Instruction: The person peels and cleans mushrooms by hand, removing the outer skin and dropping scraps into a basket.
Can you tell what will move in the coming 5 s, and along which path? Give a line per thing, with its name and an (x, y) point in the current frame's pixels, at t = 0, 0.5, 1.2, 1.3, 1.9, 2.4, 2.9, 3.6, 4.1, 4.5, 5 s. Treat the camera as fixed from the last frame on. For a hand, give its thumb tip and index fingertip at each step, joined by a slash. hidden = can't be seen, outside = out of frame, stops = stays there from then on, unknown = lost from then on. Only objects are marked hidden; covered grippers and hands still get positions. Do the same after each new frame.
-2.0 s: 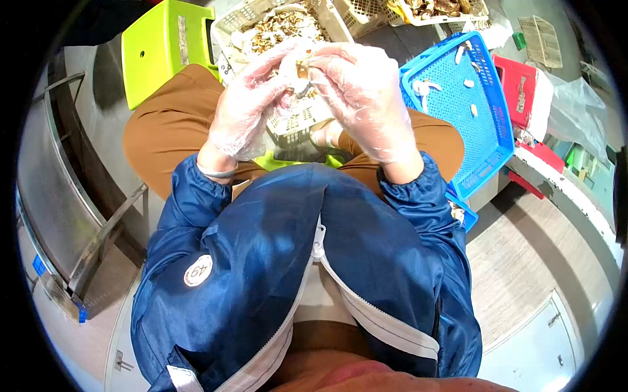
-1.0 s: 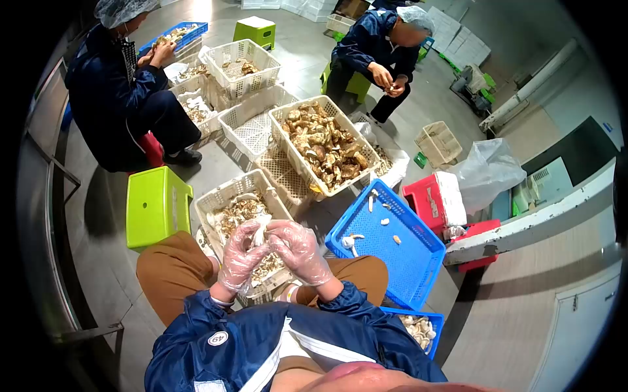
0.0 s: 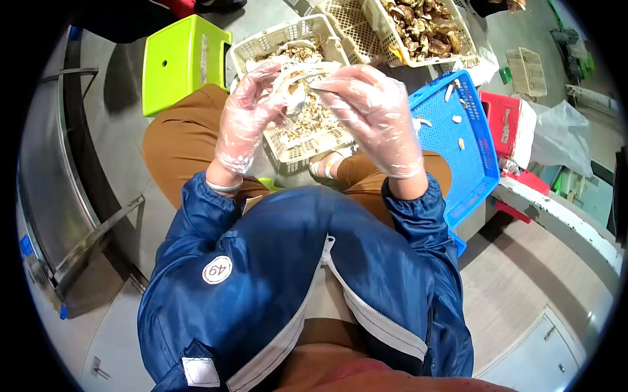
long-stemmed white mushroom: (292, 84) (299, 88) (292, 93) (299, 99) (307, 101) (311, 98) (299, 92) (303, 106) (300, 96) (346, 52) (358, 70)
small metal peeling knife: (321, 86) (313, 94) (322, 89) (318, 94) (323, 91) (326, 84) (382, 66) (346, 79) (377, 88) (392, 93) hidden
left hand: (281, 96)/(279, 68) (302, 114)/(292, 76) (278, 90)/(293, 72) (290, 93)/(300, 76) (298, 97)/(305, 76) (302, 95)/(306, 77) (281, 94)/(299, 86) (288, 100)/(303, 87) (285, 94)/(303, 98) (342, 50)/(362, 55) (346, 67)/(359, 84)
right hand: (327, 98)/(327, 89) (320, 104)/(320, 93) (336, 108)/(332, 93) (334, 107)/(329, 94) (331, 106)/(330, 93) (326, 108)/(327, 92) (388, 74)/(391, 66) (353, 85)/(352, 77) (348, 107)/(347, 103) (394, 86)/(387, 86) (403, 91)/(395, 85)

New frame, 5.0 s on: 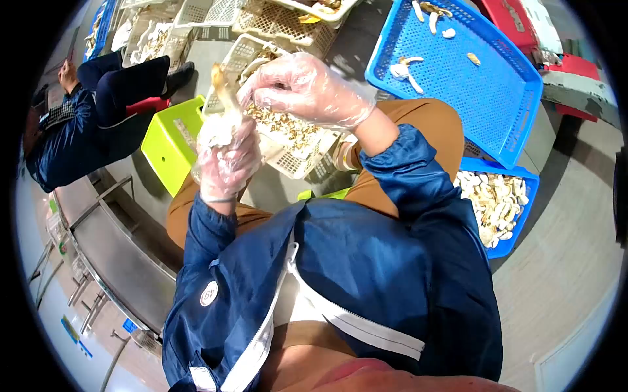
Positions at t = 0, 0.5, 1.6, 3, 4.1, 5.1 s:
long-stemmed white mushroom: (225, 110) (341, 58) (399, 66) stops
small metal peeling knife: hidden hidden hidden (298, 22) (219, 163) (218, 171)
small mushroom: hidden hidden hidden (261, 16) (210, 156) (220, 154)
left hand: (213, 118)/(232, 122) (333, 58)/(343, 52) (263, 102)/(262, 95) (255, 23)/(258, 23) (225, 169)/(197, 157) (227, 172)/(220, 157)
right hand: (260, 97)/(257, 94) (284, 129)/(283, 128) (291, 125)/(296, 124) (303, 28)/(304, 34) (222, 165)/(223, 160) (226, 178)/(225, 171)

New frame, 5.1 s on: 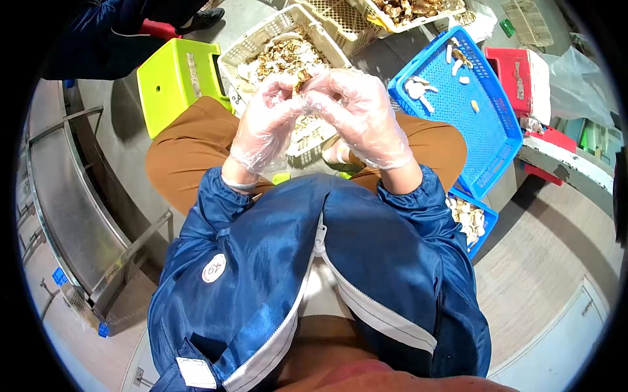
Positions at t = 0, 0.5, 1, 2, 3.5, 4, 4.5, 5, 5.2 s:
small metal peeling knife: (305, 91) (327, 75) (317, 75) (314, 84) (314, 84) (324, 76) hidden hidden hidden
small mushroom: (300, 80) (291, 76) (291, 77) (296, 88) (295, 86) (301, 92) (323, 78) (424, 88) (440, 88)
left hand: (300, 100)/(295, 84) (297, 93)/(281, 60) (304, 96)/(289, 60) (313, 103)/(309, 72) (309, 99)/(295, 70) (314, 105)/(302, 74) (323, 79)/(317, 51) (435, 90)/(438, 74) (423, 37)/(427, 32)
right hand: (314, 101)/(309, 95) (331, 86)/(336, 82) (327, 82)/(325, 76) (321, 90)/(315, 90) (320, 92)/(319, 87) (325, 83)/(323, 84) (335, 88)/(336, 87) (314, 112)/(304, 106) (334, 122)/(329, 123)

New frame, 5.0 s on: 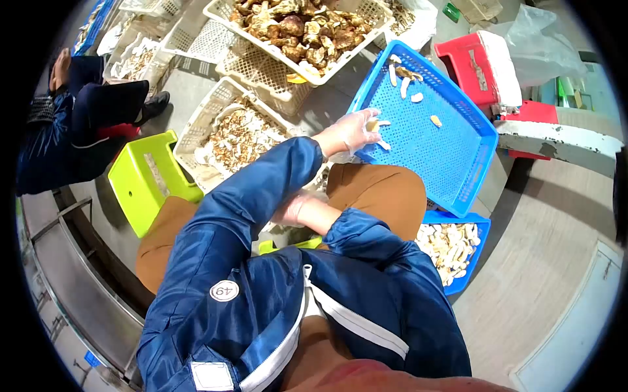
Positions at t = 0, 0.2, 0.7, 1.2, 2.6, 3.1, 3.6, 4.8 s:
small metal peeling knife: hidden hidden hidden hidden (209, 212) (211, 217) (208, 231) (199, 231)
small mushroom: (374, 125) (391, 119) stops
broad brown-capped mushroom: hidden hidden hidden (328, 13) (183, 233) (184, 237) (194, 228) (195, 210)
left hand: (378, 137)/(378, 115) (348, 81)/(352, 72) (341, 47)/(352, 27) (319, 21)/(321, 2) (201, 240)/(171, 211) (191, 248)/(177, 214) (176, 248)/(182, 216) (189, 233)/(187, 206)
right hand: (260, 204)/(253, 196) (279, 211)/(276, 211) (278, 211)/(280, 213) (277, 192)/(280, 191) (211, 217)/(212, 213) (213, 222)/(214, 216) (212, 226)/(209, 223) (206, 238)/(203, 226)

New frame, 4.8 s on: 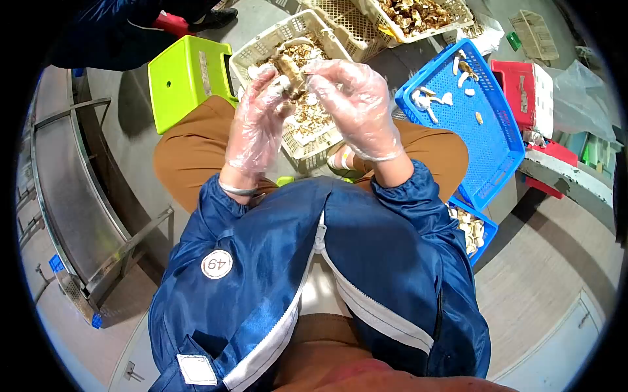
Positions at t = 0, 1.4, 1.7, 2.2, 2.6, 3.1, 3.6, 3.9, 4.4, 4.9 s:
small metal peeling knife: (308, 76) (306, 85) (307, 87) (315, 84) (309, 91) (313, 79) (348, 67) (312, 92) (314, 93) (317, 91)
broad brown-capped mushroom: (289, 73) (289, 88) (291, 86) (293, 89) (291, 85) (297, 85) (298, 97) (292, 86) stops
left hand: (272, 91)/(275, 72) (299, 99)/(292, 69) (292, 100)/(290, 68) (288, 102)/(291, 63) (289, 91)/(291, 68) (298, 96)/(296, 74) (297, 98)/(306, 75) (297, 92)/(295, 66) (300, 104)/(292, 66) (307, 106)/(296, 61)
right hand: (315, 84)/(313, 74) (312, 91)/(313, 82) (317, 91)/(314, 86) (322, 91)/(328, 85) (315, 97)/(318, 91) (321, 89)/(324, 79) (348, 71)/(350, 64) (316, 100)/(322, 93) (324, 94)/(325, 88) (323, 97)/(320, 85)

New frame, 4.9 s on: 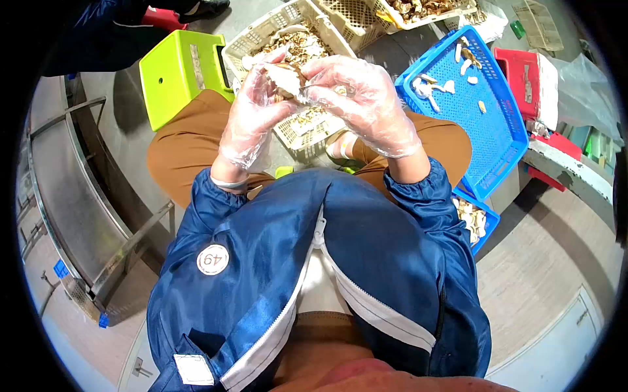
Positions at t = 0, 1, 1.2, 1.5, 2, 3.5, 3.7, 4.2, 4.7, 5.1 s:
small metal peeling knife: (308, 87) (300, 80) (302, 83) (307, 84) (324, 75) (303, 84) (306, 81) (309, 96) (319, 86) (304, 86)
left hand: (299, 103)/(286, 54) (276, 87)/(278, 65) (280, 83)/(293, 73) (286, 86)/(298, 72) (284, 94)/(298, 84) (279, 88)/(298, 84) (281, 90)/(301, 82) (280, 96)/(294, 97) (276, 86)/(286, 94) (289, 92)/(300, 102)
right hand: (315, 94)/(311, 80) (311, 89)/(313, 82) (310, 90)/(314, 84) (315, 92)/(319, 85) (330, 84)/(327, 77) (314, 96)/(316, 90) (313, 94)/(315, 86) (320, 102)/(320, 96) (324, 89)/(330, 84) (309, 105)/(314, 93)

